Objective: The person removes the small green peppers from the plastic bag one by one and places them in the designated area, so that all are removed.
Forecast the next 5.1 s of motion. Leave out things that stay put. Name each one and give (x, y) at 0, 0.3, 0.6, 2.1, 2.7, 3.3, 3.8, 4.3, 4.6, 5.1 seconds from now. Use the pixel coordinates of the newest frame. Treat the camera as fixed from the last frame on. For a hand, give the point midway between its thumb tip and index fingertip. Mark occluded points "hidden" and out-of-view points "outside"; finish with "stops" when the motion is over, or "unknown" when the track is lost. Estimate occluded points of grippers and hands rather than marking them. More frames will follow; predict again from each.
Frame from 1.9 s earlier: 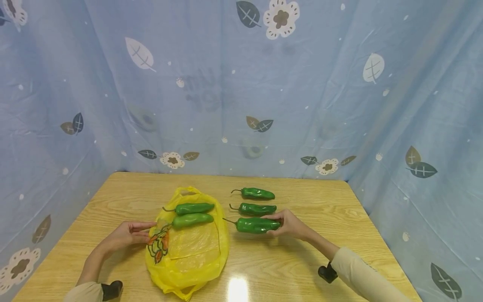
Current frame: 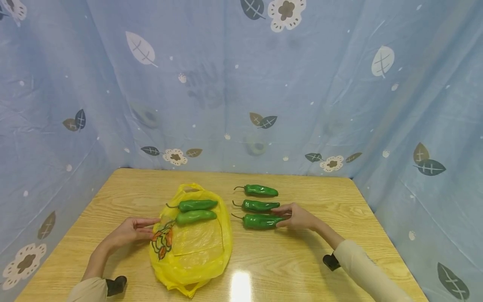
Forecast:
right hand: (275, 219) (290, 210) (297, 203) (258, 200) (239, 199) (220, 200) (209, 206) (202, 215) (202, 216) (202, 220)

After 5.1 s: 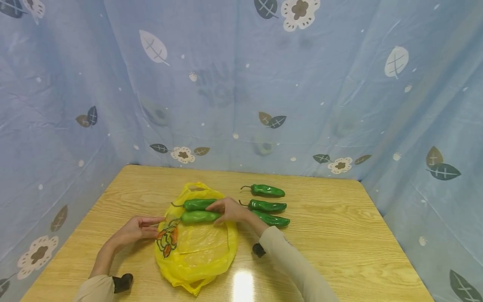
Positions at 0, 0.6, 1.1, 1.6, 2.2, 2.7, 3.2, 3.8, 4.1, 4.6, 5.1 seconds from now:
light green pepper: (200, 216) (200, 218) (201, 216) (215, 221) (234, 226) (252, 232) (266, 232) (272, 238) stops
left hand: (162, 227) (162, 227) (162, 227) (162, 227) (162, 227) (162, 228) (162, 228) (162, 228) (161, 228) (158, 228) (152, 229)
right hand: (209, 218) (207, 220) (208, 216) (222, 221) (242, 227) (260, 233) (274, 234) (279, 240) stops

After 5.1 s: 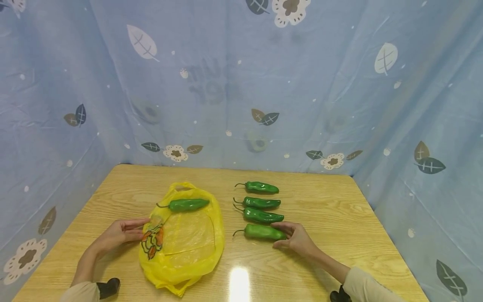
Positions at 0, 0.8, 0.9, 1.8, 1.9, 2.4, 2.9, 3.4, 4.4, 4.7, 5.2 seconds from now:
right hand: (274, 236) (279, 214) (274, 213) (229, 194) (223, 193) (203, 193) (194, 190) (189, 200) (193, 206) (194, 207) (191, 205)

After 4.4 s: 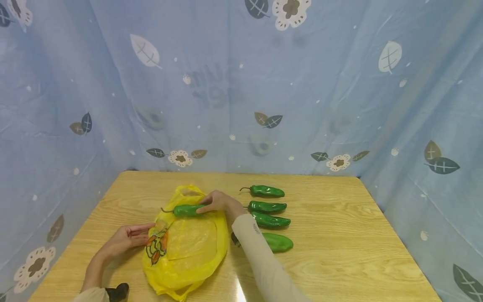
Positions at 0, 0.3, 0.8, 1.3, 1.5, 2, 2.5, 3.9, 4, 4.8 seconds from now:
dark green pepper: (190, 211) (190, 213) (188, 212) (191, 220) (191, 220) (191, 221) (191, 221) (212, 196) (218, 200) (252, 232)
right hand: (198, 210) (199, 212) (195, 209) (196, 216) (195, 217) (197, 223) (198, 223) (217, 198) (223, 202) (257, 234)

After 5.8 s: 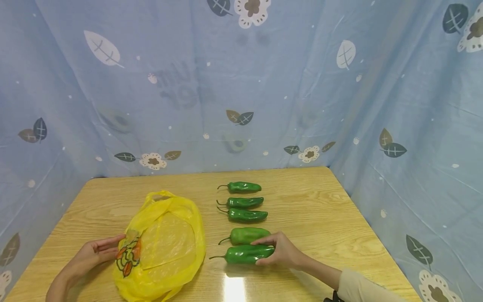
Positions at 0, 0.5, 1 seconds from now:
dark green pepper: (248, 254) (251, 264) (251, 267)
right hand: (254, 256) (257, 264) (257, 267)

